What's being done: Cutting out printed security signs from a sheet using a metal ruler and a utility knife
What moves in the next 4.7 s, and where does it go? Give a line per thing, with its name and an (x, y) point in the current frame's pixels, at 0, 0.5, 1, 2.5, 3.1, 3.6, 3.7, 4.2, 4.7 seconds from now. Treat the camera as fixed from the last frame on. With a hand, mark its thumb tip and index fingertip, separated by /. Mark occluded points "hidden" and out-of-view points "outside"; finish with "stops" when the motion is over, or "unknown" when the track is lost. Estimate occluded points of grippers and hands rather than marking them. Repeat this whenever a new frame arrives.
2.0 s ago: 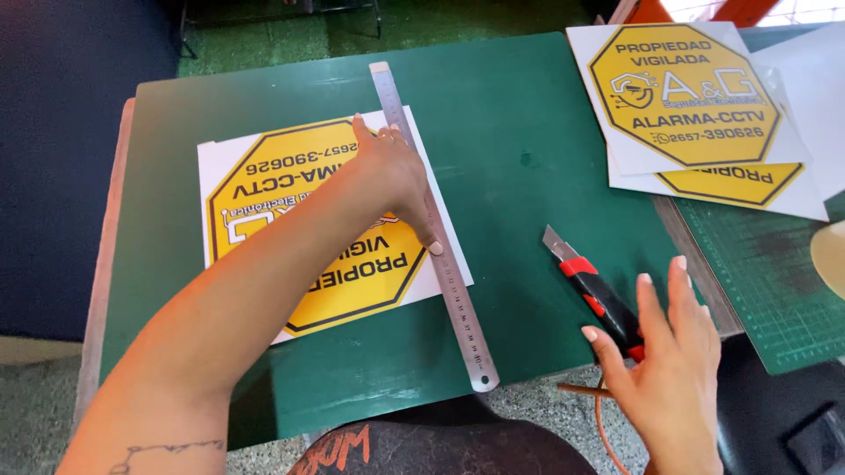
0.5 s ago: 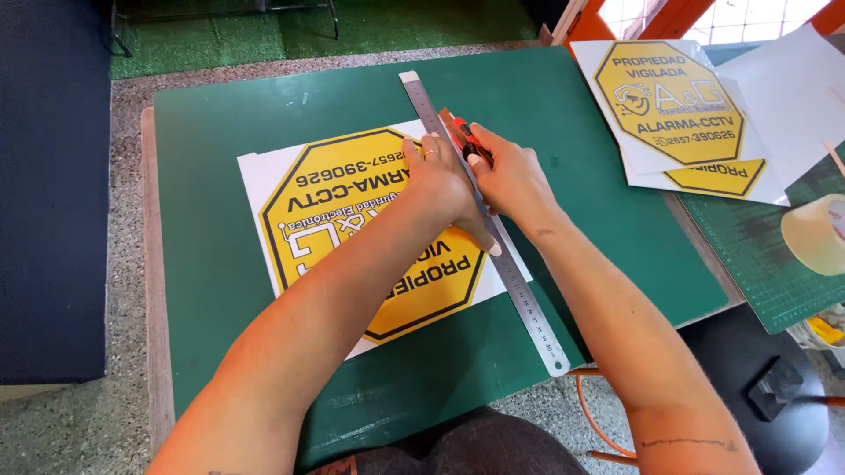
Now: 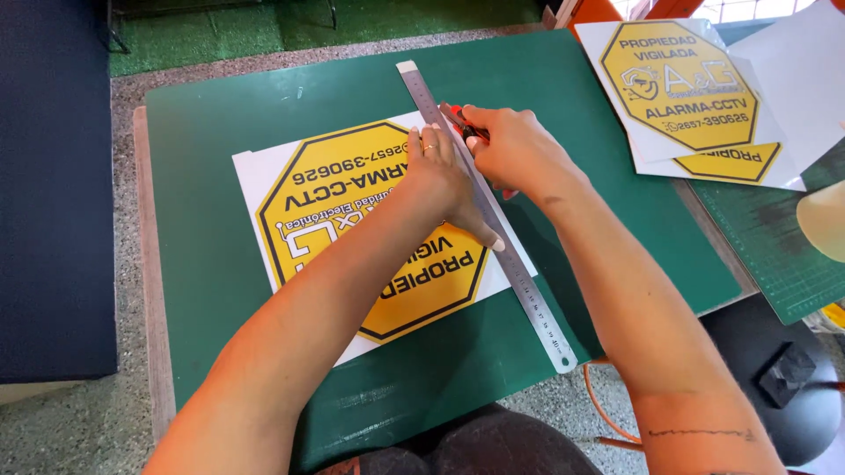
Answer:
red and black utility knife: (470, 131) (487, 172) (559, 301) (466, 144) (514, 230) (565, 323) (568, 328) (556, 193) (467, 139)
left hand: (502, 253)/(455, 157) (503, 250)/(454, 144) (505, 255)/(460, 156) (495, 249)/(458, 137) (502, 255)/(454, 140) (503, 259)/(460, 143) (503, 256)/(459, 152) (502, 255)/(454, 146) (499, 252)/(454, 145)
right hand: (477, 140)/(463, 119) (496, 186)/(482, 159) (572, 334)/(554, 277) (467, 156)/(457, 131) (522, 250)/(504, 205) (579, 374)/(567, 307) (587, 382)/(575, 312) (557, 225)/(560, 162) (473, 155)/(462, 125)

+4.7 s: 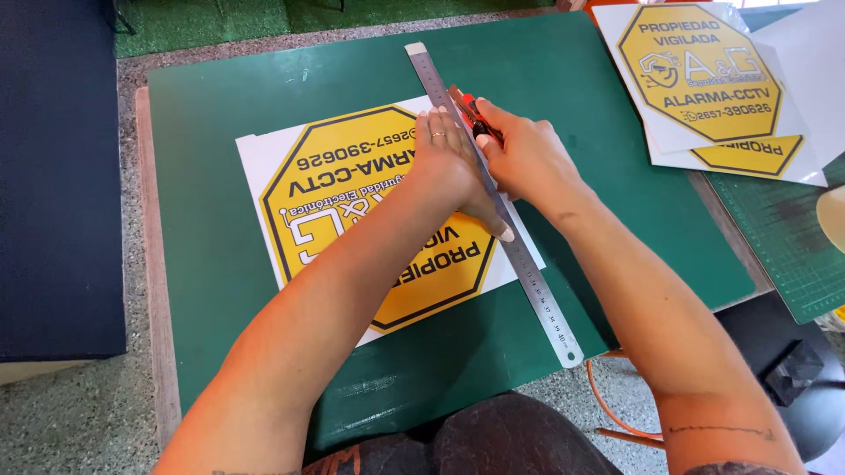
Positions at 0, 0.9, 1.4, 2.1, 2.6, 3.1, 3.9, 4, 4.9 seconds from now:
red and black utility knife: (479, 124) (548, 241) (584, 325) (487, 130) (477, 119) (474, 132) (488, 134) (492, 150) (581, 324)
right hand: (486, 140)/(475, 108) (557, 268)/(536, 214) (600, 374)/(583, 304) (495, 147)/(490, 108) (482, 131)/(463, 112) (483, 151)/(477, 112) (500, 149)/(473, 140) (501, 164)/(475, 147) (592, 376)/(576, 303)

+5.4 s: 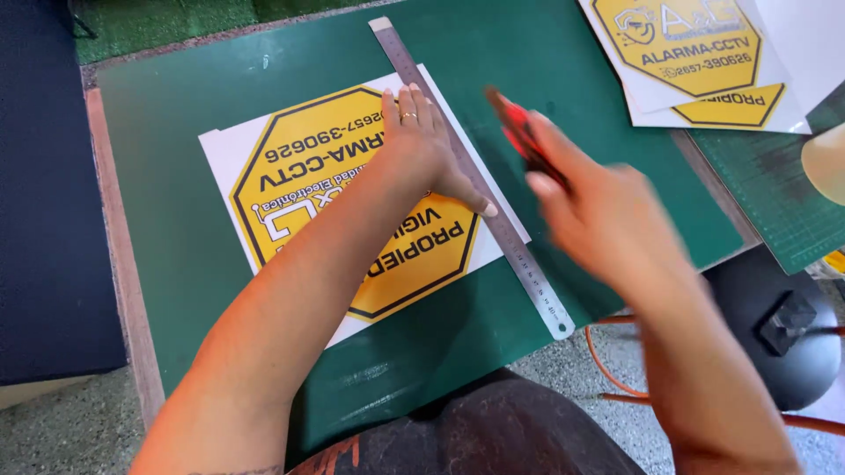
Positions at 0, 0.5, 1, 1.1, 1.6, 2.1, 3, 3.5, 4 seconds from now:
red and black utility knife: (532, 148) (451, 101) (445, 97) (452, 110) (515, 210) (567, 295) (458, 100) (448, 95) (459, 106)
left hand: (494, 219)/(437, 101) (491, 220)/(433, 102) (460, 158)/(430, 92) (488, 223)/(427, 95) (492, 221)/(436, 104) (491, 219)/(437, 105) (486, 212)/(433, 100) (487, 217)/(434, 100) (490, 219)/(437, 105)
right hand: (536, 181)/(534, 119) (458, 121)/(444, 86) (452, 105)/(441, 90) (455, 127)/(443, 100) (524, 235)/(508, 185) (585, 348)/(570, 279) (468, 118)/(457, 83) (455, 108)/(440, 84) (467, 123)/(454, 117)

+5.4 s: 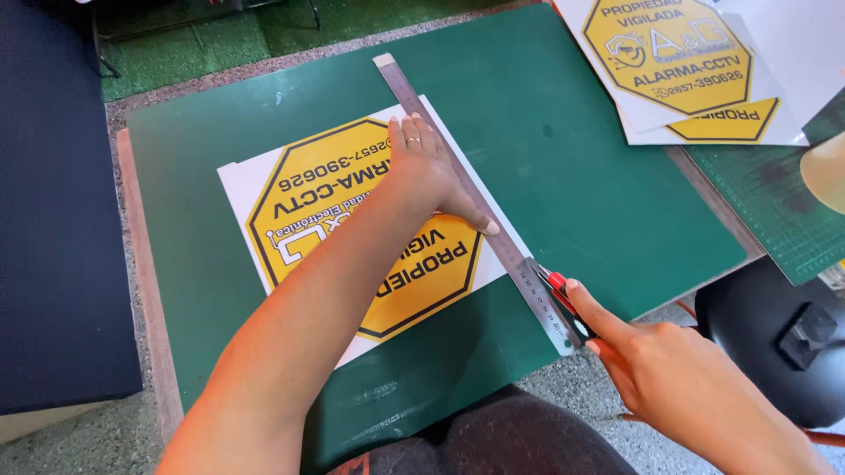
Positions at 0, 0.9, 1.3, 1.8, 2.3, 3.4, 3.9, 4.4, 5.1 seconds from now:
red and black utility knife: (568, 303) (453, 127) (448, 124) (491, 189) (571, 312) (448, 125) (447, 124) (450, 119) (483, 173)
right hand: (594, 351)/(569, 282) (462, 145)/(451, 113) (452, 135)/(436, 112) (504, 209)/(481, 177) (595, 360)/(568, 290) (459, 141)/(446, 116) (459, 133)/(447, 114) (457, 133)/(438, 113) (499, 187)/(466, 155)

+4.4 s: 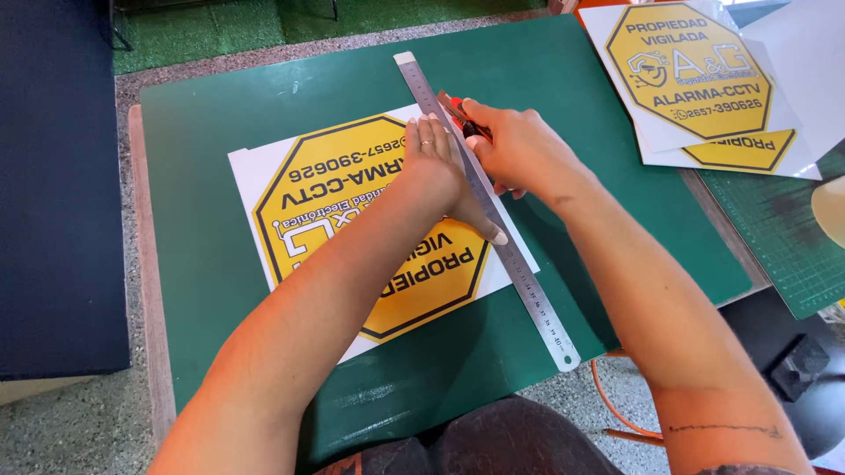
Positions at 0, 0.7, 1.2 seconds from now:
red and black utility knife: (470, 123) (500, 180) (560, 295)
right hand: (477, 138)/(458, 115) (516, 195)/(484, 160) (573, 335)/(555, 266)

